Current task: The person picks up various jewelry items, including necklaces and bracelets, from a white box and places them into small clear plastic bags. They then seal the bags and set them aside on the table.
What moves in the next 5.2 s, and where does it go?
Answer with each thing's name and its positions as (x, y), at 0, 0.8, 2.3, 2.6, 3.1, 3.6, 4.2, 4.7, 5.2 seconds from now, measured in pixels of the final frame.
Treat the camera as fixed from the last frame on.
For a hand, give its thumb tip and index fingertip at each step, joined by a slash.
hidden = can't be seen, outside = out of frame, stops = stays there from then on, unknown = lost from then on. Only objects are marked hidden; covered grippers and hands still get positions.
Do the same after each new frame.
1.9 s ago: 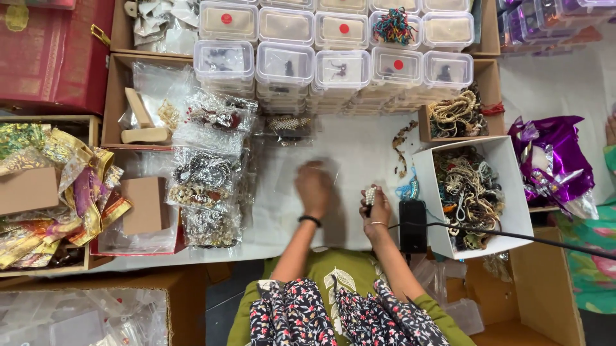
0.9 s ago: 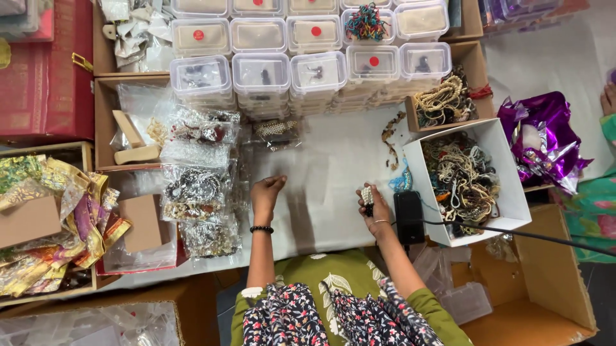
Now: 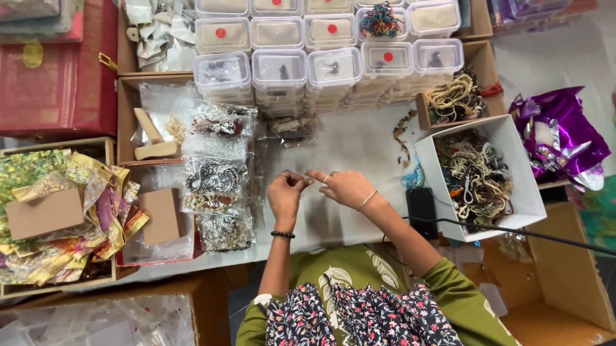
white pearl and black bead jewelry: hidden hidden hidden (327, 170) (304, 181) (288, 175) (285, 178) (305, 175) (307, 175)
small clear plastic bag: (310, 192) (319, 171) (312, 186) (318, 175) (306, 186) (296, 183) (297, 185) (310, 187) (310, 186)
left hand: (310, 180)/(301, 182) (322, 188)/(323, 183) (333, 178)/(331, 177) (337, 184)/(334, 183) (317, 203)/(320, 208) (311, 204)/(315, 209) (286, 201)/(288, 202) (282, 196)/(282, 188) (298, 217)/(302, 208)
right hand: (323, 192)/(311, 171) (344, 206)/(333, 192) (340, 191)/(336, 182) (336, 190)/(330, 172) (329, 182)/(322, 180) (323, 164)/(305, 174) (302, 171)/(307, 170) (340, 177)/(335, 174) (338, 195)/(334, 191)

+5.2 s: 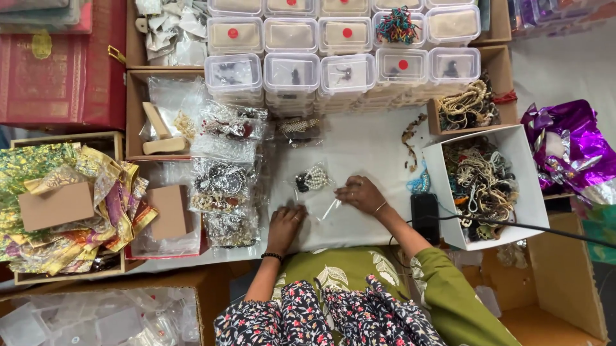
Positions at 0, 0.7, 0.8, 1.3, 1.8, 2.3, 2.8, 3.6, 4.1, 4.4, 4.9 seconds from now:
left hand: (301, 220)/(305, 211) (303, 208)/(299, 206) (303, 207)/(297, 204) (307, 217)/(306, 206) (303, 213)/(303, 200) (300, 215)/(300, 204) (299, 200)/(297, 198) (326, 208)/(315, 182) (330, 210)/(314, 181) (329, 210)/(314, 181) (317, 195)/(316, 177)
right hand: (341, 201)/(337, 196) (334, 190)/(340, 190) (334, 190)/(340, 189) (335, 201)/(332, 193) (338, 194)/(335, 191) (337, 196)/(334, 194) (334, 183)/(332, 182) (326, 178)/(329, 177) (325, 179)/(327, 177) (326, 178)/(328, 175) (331, 196)/(324, 184)

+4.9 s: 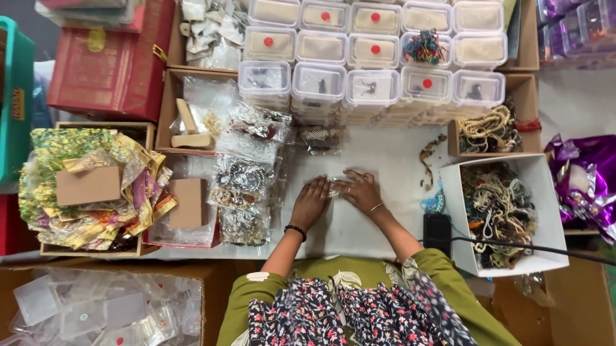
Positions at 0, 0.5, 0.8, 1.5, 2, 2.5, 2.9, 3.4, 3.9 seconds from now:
white pearl and black bead jewelry: (329, 187) (330, 175) (329, 140) (317, 133) stops
small clear plastic bag: (329, 187) (329, 175) (327, 140) (317, 133) stops
small clear plastic bag: hidden hidden hidden hidden hidden hidden (193, 96) (146, 79) (334, 178)
left hand: (326, 197)/(326, 179) (317, 180)/(307, 168) (311, 154)/(303, 146) (327, 158)/(322, 133) (181, 109)/(182, 97) (192, 103)/(194, 97) (186, 103)/(185, 102) (154, 89)/(147, 90) (329, 190)/(324, 180)
right hand: (339, 199)/(333, 186) (345, 169)/(344, 163) (348, 137)/(349, 133) (361, 160)/(356, 157) (354, 154)/(349, 153) (354, 158)/(349, 158) (356, 157)/(350, 157) (356, 159)/(350, 158) (351, 188)/(347, 174)

